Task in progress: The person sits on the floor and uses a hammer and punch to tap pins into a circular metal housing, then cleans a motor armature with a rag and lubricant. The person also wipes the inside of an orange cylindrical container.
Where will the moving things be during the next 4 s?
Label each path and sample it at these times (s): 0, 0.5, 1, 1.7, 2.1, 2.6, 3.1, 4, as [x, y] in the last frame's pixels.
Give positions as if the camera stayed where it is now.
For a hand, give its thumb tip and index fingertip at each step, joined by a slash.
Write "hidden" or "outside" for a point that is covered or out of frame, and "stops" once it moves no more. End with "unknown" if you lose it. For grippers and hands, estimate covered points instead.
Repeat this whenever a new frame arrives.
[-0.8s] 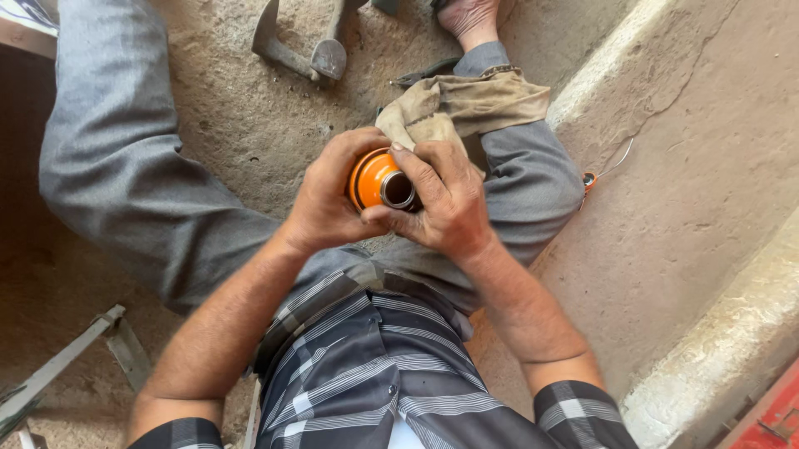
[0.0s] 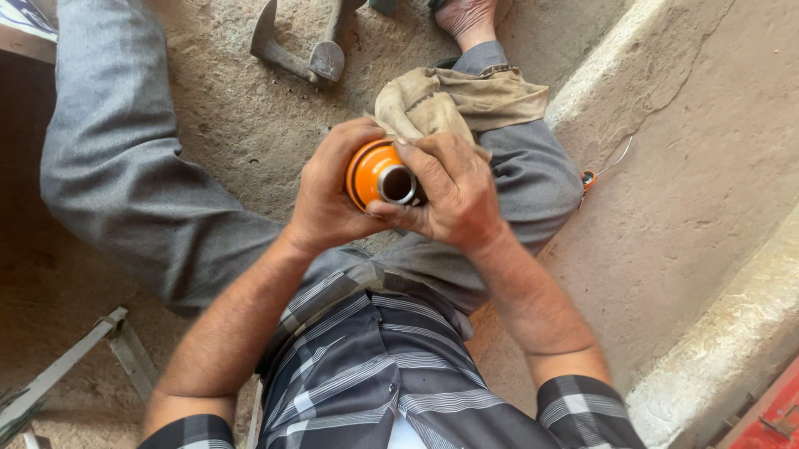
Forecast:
orange cylindrical container: [381, 176] [386, 191] [390, 172] [381, 162] [369, 161] [372, 151] [353, 129] [189, 153]
dirty beige rag: [449, 107] [454, 112] [456, 103] [454, 104] [434, 99] [446, 111] [441, 166] [402, 104]
left hand: [401, 205]/[380, 135] [386, 233]/[396, 150] [393, 215]/[383, 132] [386, 202]/[370, 119] [397, 194]/[372, 122] [391, 159]/[352, 118] [385, 150]/[327, 94] [245, 182]/[149, 113]
right hand: [366, 211]/[400, 146] [377, 226]/[395, 162] [378, 195]/[409, 146] [369, 189]/[401, 140] [354, 196]/[385, 129] [350, 188]/[403, 154] [508, 122]/[468, 125] [357, 188]/[348, 173]

